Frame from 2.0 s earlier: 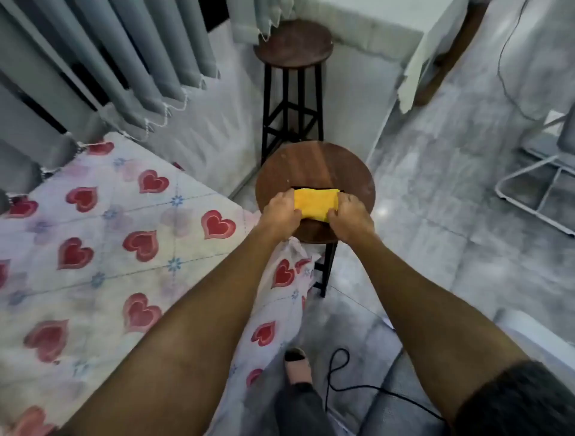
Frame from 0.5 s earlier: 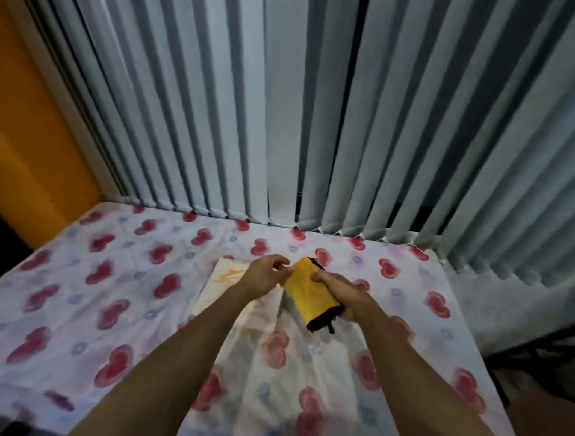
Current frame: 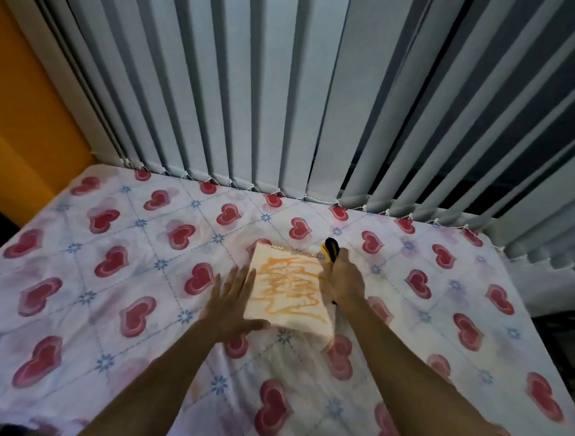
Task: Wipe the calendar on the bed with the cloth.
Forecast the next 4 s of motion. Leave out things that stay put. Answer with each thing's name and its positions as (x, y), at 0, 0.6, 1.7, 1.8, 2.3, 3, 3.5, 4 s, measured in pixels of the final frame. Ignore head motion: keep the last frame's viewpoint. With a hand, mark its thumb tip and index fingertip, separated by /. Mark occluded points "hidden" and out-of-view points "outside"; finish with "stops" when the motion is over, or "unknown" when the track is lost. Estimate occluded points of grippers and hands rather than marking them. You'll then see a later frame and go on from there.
yellow cloth with black trim: (330, 252) (310, 290) (289, 260) (281, 267) (270, 277) (287, 286) (298, 313) (331, 333)
left hand: (272, 321)/(250, 268) (266, 322)/(244, 277) (266, 318)/(245, 268) (266, 318)/(244, 268) (266, 320)/(243, 266) (268, 326)/(247, 268) (259, 335)/(246, 267) (260, 334)/(246, 267)
right hand: (328, 260)/(338, 257) (302, 300)/(308, 272) (289, 268)/(277, 245) (284, 278)/(265, 255) (280, 287)/(254, 270) (295, 297)/(269, 277) (299, 332)/(275, 304) (338, 352)/(312, 321)

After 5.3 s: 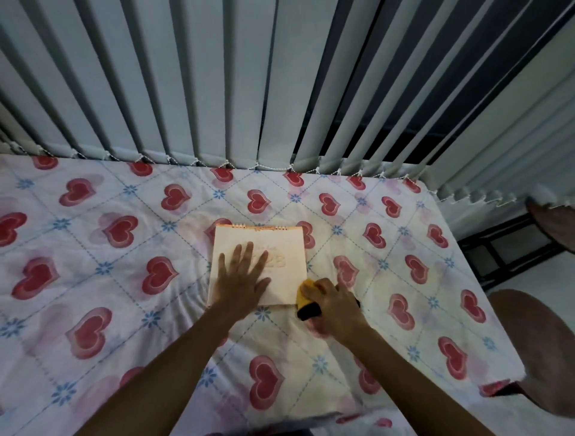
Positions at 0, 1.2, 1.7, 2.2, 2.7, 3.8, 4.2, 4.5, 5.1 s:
yellow cloth with black trim: (316, 300) (228, 239) (266, 293) (298, 298) (280, 301) (297, 254) (293, 273) (270, 249) (240, 259)
left hand: (268, 275)/(262, 251) (208, 300)/(198, 283) (208, 304)/(216, 260) (204, 311)/(214, 266) (207, 295)/(218, 262) (277, 293)/(260, 254) (246, 281)/(228, 267) (223, 287)/(196, 280) (222, 294)/(193, 260)
right hand: (314, 315)/(304, 283) (235, 246)/(213, 226) (265, 302)/(243, 286) (307, 308)/(278, 291) (285, 302)/(257, 292) (306, 262)/(287, 241) (300, 279)/(280, 260) (276, 259)/(258, 238) (255, 267)/(225, 252)

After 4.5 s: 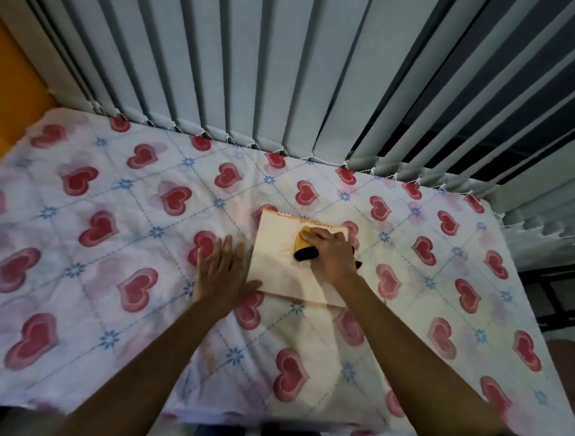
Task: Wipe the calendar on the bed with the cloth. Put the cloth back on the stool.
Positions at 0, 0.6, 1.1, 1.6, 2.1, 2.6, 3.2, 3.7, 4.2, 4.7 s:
yellow cloth with black trim: (313, 245) (285, 249) (273, 246) (300, 272) (276, 288) (362, 300) (316, 262) (314, 248) (426, 278) outside
left hand: (263, 273)/(236, 261) (260, 280)/(237, 240) (260, 279)/(239, 242) (258, 286)/(259, 252) (250, 270)/(262, 247) (265, 269)/(268, 247) (324, 240)/(320, 242) (310, 222)/(306, 231) (437, 254)/(415, 263) outside
right hand: (317, 256)/(302, 231) (295, 259)/(268, 238) (286, 252)/(255, 237) (316, 280)/(285, 260) (281, 295)/(257, 278) (361, 304)/(345, 290) (318, 304)/(330, 246) (346, 239)/(330, 241) (489, 277)/(471, 289) outside

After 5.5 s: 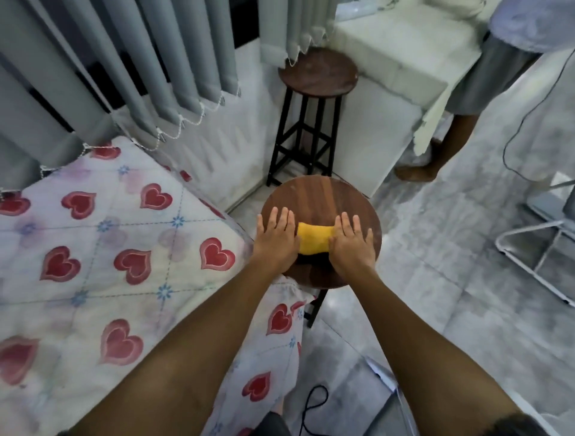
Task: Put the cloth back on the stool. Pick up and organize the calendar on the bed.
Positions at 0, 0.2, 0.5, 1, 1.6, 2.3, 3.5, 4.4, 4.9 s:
yellow cloth with black trim: (314, 243) (322, 234) (322, 234) (322, 234) (322, 234) (322, 234) (322, 234) hidden hidden
left hand: (298, 233)/(289, 209) (234, 224)/(223, 199) outside outside outside outside outside outside outside
right hand: (333, 236)/(340, 215) (279, 211)/(286, 187) (68, 250)/(74, 210) outside outside outside outside outside outside

